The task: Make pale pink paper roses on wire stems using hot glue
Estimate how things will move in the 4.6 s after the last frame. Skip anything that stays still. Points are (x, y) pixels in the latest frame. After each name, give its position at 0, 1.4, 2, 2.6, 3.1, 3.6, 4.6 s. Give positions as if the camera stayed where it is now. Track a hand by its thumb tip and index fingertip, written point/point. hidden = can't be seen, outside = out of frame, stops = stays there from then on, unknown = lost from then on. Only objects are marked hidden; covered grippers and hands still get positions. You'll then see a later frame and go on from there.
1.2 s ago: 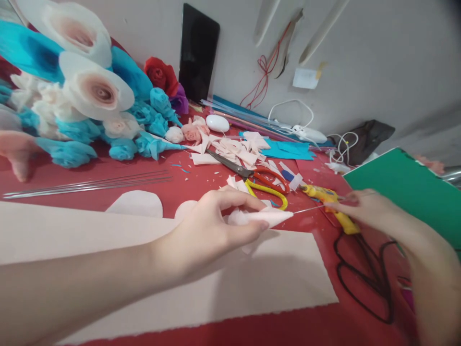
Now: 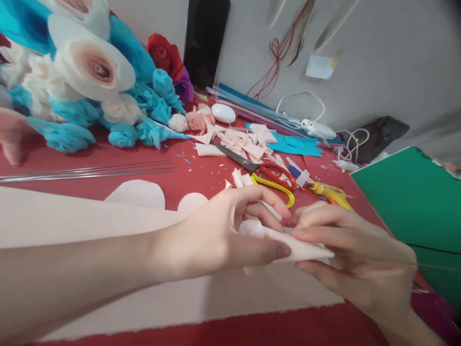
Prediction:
pale pink paper rose on wire stem: (279, 244) (284, 253) (282, 251) (282, 255) (282, 258) (283, 259) (285, 252)
left hand: (297, 254)/(289, 222) (295, 265)/(298, 234) (289, 266)/(294, 230) (289, 276)/(295, 238) (294, 281)/(297, 245) (292, 272)/(300, 244) (292, 261)/(291, 246)
right hand: (297, 255)/(299, 243) (295, 271)/(308, 242) (281, 259)/(291, 245) (288, 260)/(288, 253) (291, 259)/(298, 266) (294, 268)/(301, 269) (304, 259)/(311, 239)

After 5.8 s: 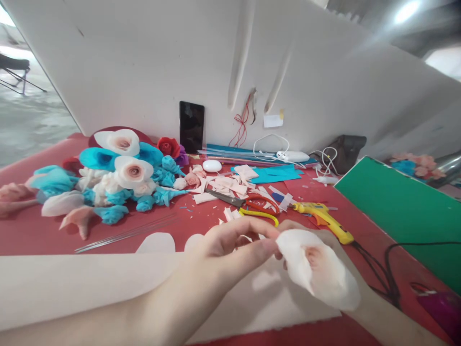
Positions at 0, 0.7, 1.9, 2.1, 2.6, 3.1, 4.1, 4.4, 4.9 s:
pale pink paper rose on wire stem: (316, 267) (315, 272) (332, 275) (332, 271) (332, 268) (308, 266) (289, 278) (282, 271) (272, 283)
left hand: (278, 237)/(276, 246) (290, 262)/(296, 274) (302, 306)/(332, 311) (303, 311)/(325, 308) (299, 309)/(317, 296) (269, 248)/(277, 241) (284, 255)/(281, 257) (265, 240)/(269, 243) (278, 248)/(280, 262)

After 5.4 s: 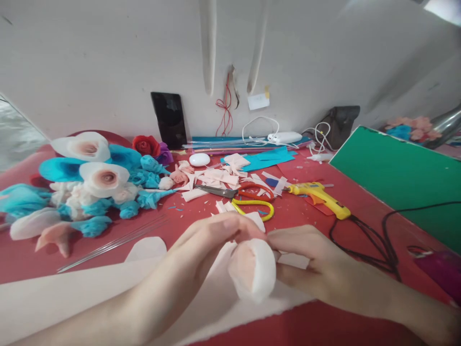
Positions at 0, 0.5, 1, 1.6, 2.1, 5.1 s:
pale pink paper rose on wire stem: (253, 270) (253, 245) (261, 254) (279, 282) (273, 308) (283, 245)
left hand: (232, 221)/(259, 242) (260, 265)/(270, 278) (266, 273)/(272, 260) (243, 220)/(252, 237) (264, 274)/(260, 284) (203, 202)/(205, 235)
right hand: (265, 268)/(256, 277) (255, 274)/(260, 287) (258, 272)/(259, 284) (281, 277)/(253, 270) (276, 294)/(252, 287) (280, 262)/(264, 263)

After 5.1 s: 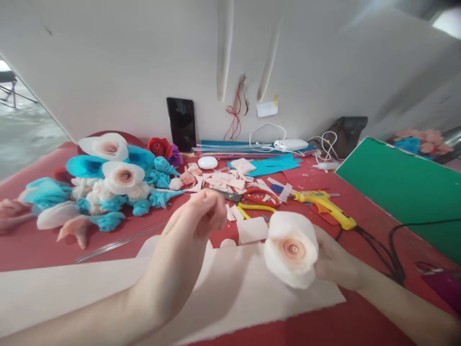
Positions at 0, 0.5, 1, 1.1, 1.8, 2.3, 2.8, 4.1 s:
pale pink paper rose on wire stem: (291, 250) (303, 255) (298, 253) (293, 256) (282, 279) (281, 284) (285, 297) (275, 200)
right hand: (288, 267)/(272, 266) (283, 256)/(275, 247) (280, 249)/(277, 253) (277, 252)/(273, 254) (265, 268)/(268, 276) (264, 274)/(265, 282) (264, 284)/(257, 286) (268, 214)/(266, 233)

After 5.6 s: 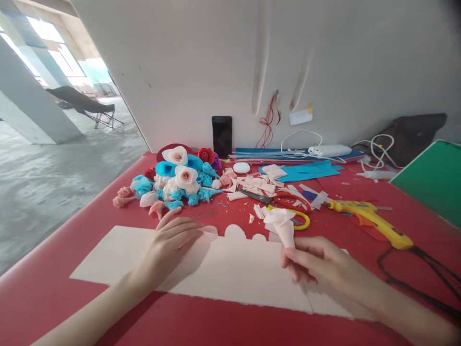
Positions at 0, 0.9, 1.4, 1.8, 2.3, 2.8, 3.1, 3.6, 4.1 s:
pale pink paper rose on wire stem: (282, 227) (268, 240) (332, 227) (352, 224) (318, 248) (331, 255) (331, 256) (298, 209) (302, 211)
pale pink paper petal: (207, 232) (202, 224) (268, 220) (299, 212) (297, 208) (317, 224) (317, 224) (294, 183) (297, 188)
left hand: (193, 234)/(201, 235) (189, 215)/(189, 219) (268, 196)/(267, 196) (311, 214)/(316, 206) (301, 207)/(304, 221) (335, 244)/(325, 221) (349, 267)/(332, 228) (310, 222)/(309, 198) (313, 221)/(314, 198)
right hand: (281, 247)/(285, 270) (269, 259)/(273, 282) (301, 252)/(293, 251) (313, 233)/(311, 236) (302, 237)/(309, 245) (310, 231)/(308, 246) (334, 229)/(301, 249) (302, 231)/(305, 215) (299, 230)/(299, 237)

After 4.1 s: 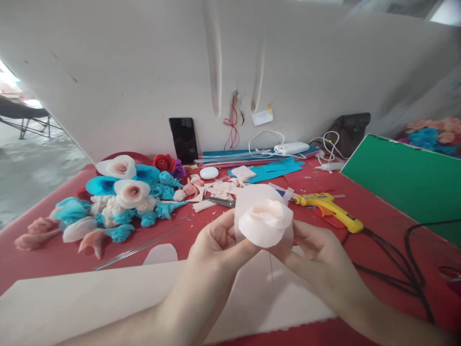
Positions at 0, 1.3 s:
pale pink paper rose on wire stem: (264, 221) (284, 258)
pale pink paper petal: (256, 195) (275, 213)
left hand: (272, 234)/(272, 205) (310, 295)/(286, 256)
right hand: (263, 243)/(266, 249) (256, 280)/(249, 248)

